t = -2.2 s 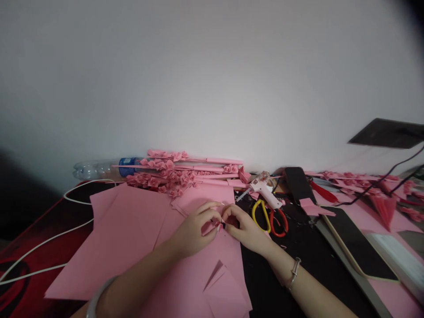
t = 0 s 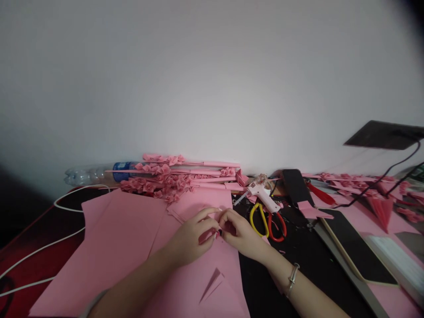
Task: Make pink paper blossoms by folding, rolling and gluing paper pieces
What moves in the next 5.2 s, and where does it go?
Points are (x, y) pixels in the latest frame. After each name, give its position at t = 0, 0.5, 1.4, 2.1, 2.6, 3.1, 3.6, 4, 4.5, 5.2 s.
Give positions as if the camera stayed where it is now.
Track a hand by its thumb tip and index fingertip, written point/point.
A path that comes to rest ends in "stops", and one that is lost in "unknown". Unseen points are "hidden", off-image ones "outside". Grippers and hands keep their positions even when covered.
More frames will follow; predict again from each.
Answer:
left hand: (210, 233)/(220, 234) (210, 232)/(220, 235) (210, 231)/(219, 234) (210, 230)/(218, 234) (211, 231)/(219, 235) (211, 231)/(218, 235) (210, 231)/(218, 236) (210, 231)/(218, 235) (211, 230)/(218, 229) (216, 230)/(219, 222)
right hand: (227, 233)/(223, 230) (228, 233)/(223, 230) (227, 232)/(222, 229) (227, 232)/(222, 229) (227, 232)/(223, 229) (226, 232)/(222, 229) (226, 232)/(222, 229) (226, 232)/(222, 229) (225, 229)/(222, 226) (223, 225)/(220, 224)

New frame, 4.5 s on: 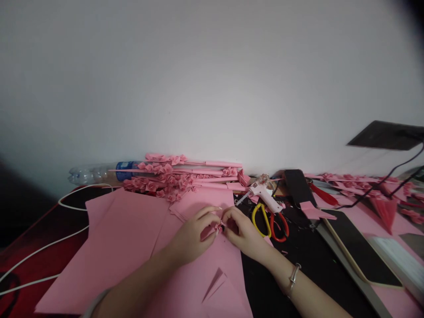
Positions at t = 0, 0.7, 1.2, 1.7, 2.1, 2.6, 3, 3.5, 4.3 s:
small pink paper blossom: (219, 228) (217, 225) (209, 216) (206, 209) (173, 189) hidden hidden hidden hidden
left hand: (213, 230)/(221, 229) (219, 230)/(221, 222) (212, 218)/(213, 214) (208, 212)/(206, 207) (180, 188)/(177, 185) (168, 189)/(170, 182) (196, 213)/(200, 204) (192, 210)/(196, 209) (190, 203)/(195, 207)
right hand: (227, 229)/(224, 226) (225, 225)/(223, 224) (229, 225)/(225, 220) (229, 222)/(225, 218) (233, 219)/(227, 216) (234, 217)/(228, 214) (233, 217)/(228, 214) (233, 217)/(228, 217) (232, 216)/(229, 218)

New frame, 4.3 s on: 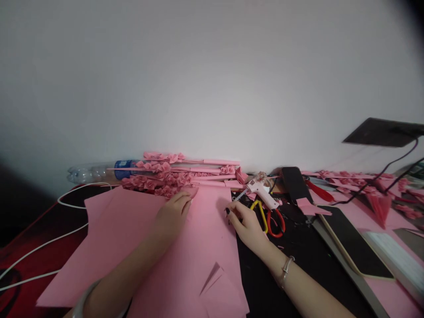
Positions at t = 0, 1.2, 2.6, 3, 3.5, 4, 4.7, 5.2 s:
small pink paper square: (189, 195) (217, 212) (215, 211) (214, 212) (211, 213) stops
left hand: (188, 200)/(193, 205) (217, 218)/(218, 209) (215, 216)/(217, 212) (213, 213)/(214, 213) (206, 207)/(212, 207) (210, 211)/(214, 211) (209, 211)/(214, 209) (210, 212)/(215, 208)
right hand: (230, 213)/(227, 215) (225, 210)/(226, 219) (230, 215)/(218, 197) (230, 216)/(215, 199) (227, 221)/(210, 207) (223, 224)/(206, 212) stops

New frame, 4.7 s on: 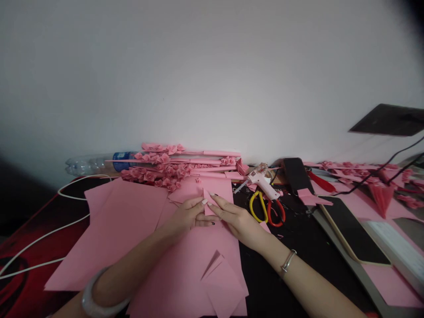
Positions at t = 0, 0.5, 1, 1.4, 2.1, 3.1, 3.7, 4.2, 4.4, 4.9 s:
small pink paper square: (209, 204) (210, 204) (210, 203) (211, 203) (220, 222) (214, 207) (220, 223) (221, 229) stops
left hand: (210, 201)/(215, 199) (211, 202)/(216, 198) (215, 210)/(221, 201) (215, 209)/(219, 201) (219, 225)/(220, 226) (214, 209)/(216, 206) unknown
right hand: (224, 216)/(207, 203) (224, 216)/(206, 204) (224, 216)/(206, 204) (225, 219)/(208, 201) (221, 221)/(235, 224) (220, 210)/(236, 221) (218, 219)/(234, 223) (219, 217)/(232, 226) (218, 217)/(231, 224) (225, 205)/(232, 223)

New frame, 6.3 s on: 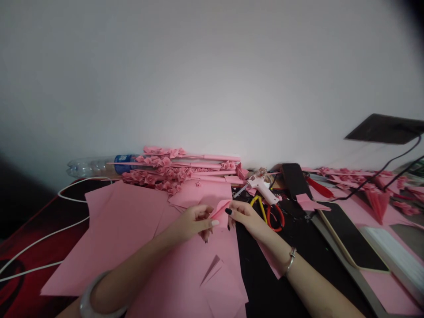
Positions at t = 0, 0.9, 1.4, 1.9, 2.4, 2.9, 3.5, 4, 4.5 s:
small pink paper square: (221, 212) (215, 213) (215, 211) (215, 210) (214, 210) (220, 220) (221, 223) (219, 222) (214, 211)
left hand: (221, 220)/(215, 220) (220, 223)/(223, 222) (219, 221)/(221, 218) (215, 214)/(221, 211) (216, 215)/(224, 213) (219, 223)/(222, 223) (220, 225)/(226, 222) (221, 227)/(219, 222) (217, 216)/(214, 212)
right hand: (226, 210)/(225, 217) (222, 212)/(218, 221) (229, 219)/(211, 199) (219, 226)/(210, 198) (218, 227)/(209, 200) (221, 215)/(227, 220) (218, 222)/(231, 227) (217, 218)/(233, 226) (219, 215)/(231, 226)

